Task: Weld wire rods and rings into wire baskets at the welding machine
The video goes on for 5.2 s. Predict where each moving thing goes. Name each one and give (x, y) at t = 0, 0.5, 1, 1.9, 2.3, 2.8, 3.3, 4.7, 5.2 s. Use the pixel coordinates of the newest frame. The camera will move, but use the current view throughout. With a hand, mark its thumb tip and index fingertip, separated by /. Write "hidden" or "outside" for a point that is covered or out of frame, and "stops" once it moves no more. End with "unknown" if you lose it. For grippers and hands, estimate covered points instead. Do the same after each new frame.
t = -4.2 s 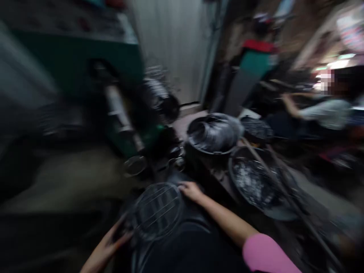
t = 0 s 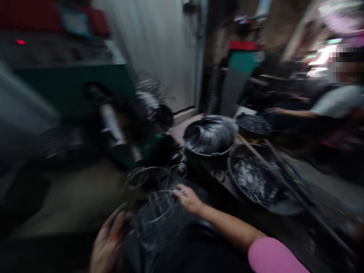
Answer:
round wire basket: (160, 220) (157, 219) (158, 219) (158, 218) (157, 218) (159, 217) (161, 218) (119, 250) (126, 248)
thin wire ring: (149, 194) (156, 218) (158, 218) (157, 218) (157, 218) (159, 217) hidden hidden hidden
small metal pieces: (181, 191) (174, 194) (177, 197) (178, 199) (178, 193) (178, 188) (178, 183) hidden hidden
left hand: (126, 212)/(126, 207) (136, 220)/(133, 214) (138, 225)/(137, 215) (137, 225)/(136, 216) (152, 239)/(132, 217) (158, 241)/(133, 218) (151, 184)/(150, 189) (126, 239)/(127, 226) (128, 243)/(128, 226)
right hand: (172, 193)/(169, 196) (172, 196)/(167, 190) (173, 199)/(169, 193) (174, 199)/(168, 195) (173, 213)/(169, 194) (175, 217)/(172, 193) (177, 184)/(175, 179) unknown

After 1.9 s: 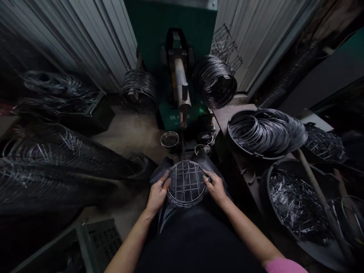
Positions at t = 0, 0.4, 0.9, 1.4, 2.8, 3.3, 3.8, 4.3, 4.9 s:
round wire basket: (186, 184) (185, 183) (186, 183) (186, 184) (157, 188) (162, 190) (162, 183) (184, 151) (186, 149)
small metal pieces: (208, 179) (208, 174) (209, 169) (209, 165) hidden hidden hidden (197, 153) (194, 153)
left hand: (171, 179)/(170, 171) (178, 196)/(168, 170) (181, 200)/(167, 171) (190, 154)/(186, 156) (165, 185)/(166, 175) (165, 189)/(166, 176) (159, 188)/(154, 163) (181, 162)/(177, 144) (182, 158)/(181, 143)
right hand: (204, 177)/(200, 171) (200, 188)/(201, 170) (201, 192)/(203, 170) (209, 165)/(207, 160) unknown

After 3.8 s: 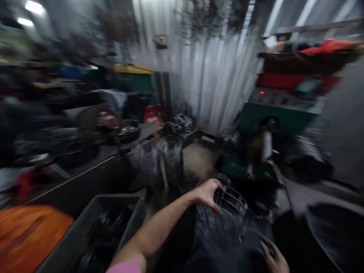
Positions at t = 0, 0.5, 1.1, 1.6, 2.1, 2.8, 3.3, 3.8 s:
round wire basket: (224, 215) (250, 202) (250, 202) (247, 200) (246, 197) (246, 192) (246, 188) (247, 185)
small metal pieces: hidden (264, 214) (258, 213) (252, 211) (250, 207) (252, 192) (254, 188) (263, 191)
left hand: (221, 216)/(224, 194) (243, 211)/(246, 192) (243, 209)/(247, 193) (242, 205)/(244, 189) (240, 200)/(243, 186) (244, 191)/(244, 179) (245, 187)/(244, 175) (246, 183)/(245, 172)

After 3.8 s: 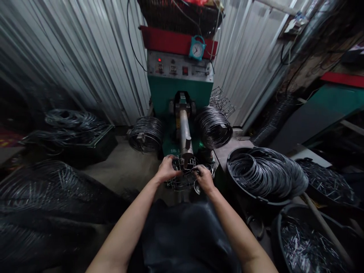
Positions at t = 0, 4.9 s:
left hand: (181, 172)/(177, 160) (167, 204)/(168, 199)

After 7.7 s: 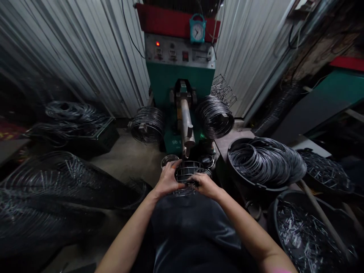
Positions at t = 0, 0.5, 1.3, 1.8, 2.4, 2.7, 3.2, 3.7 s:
round wire basket: (188, 177) (187, 173) (187, 170) (185, 169) (185, 163) (185, 162) (179, 160) (188, 182)
small metal pieces: (192, 183) (192, 177) (191, 169) (190, 164) (204, 184) hidden hidden hidden
left hand: (185, 184)/(182, 160) (183, 180)/(180, 158) (184, 173)/(184, 159) (185, 167)/(183, 154) (183, 162)/(180, 150) (184, 161)/(180, 149) (177, 169)/(164, 158) (184, 192)/(177, 169)
right hand: (190, 185)/(186, 182) (190, 180)/(185, 179) (189, 172)/(186, 171) (191, 166)/(186, 163) (203, 183)/(203, 183) unknown

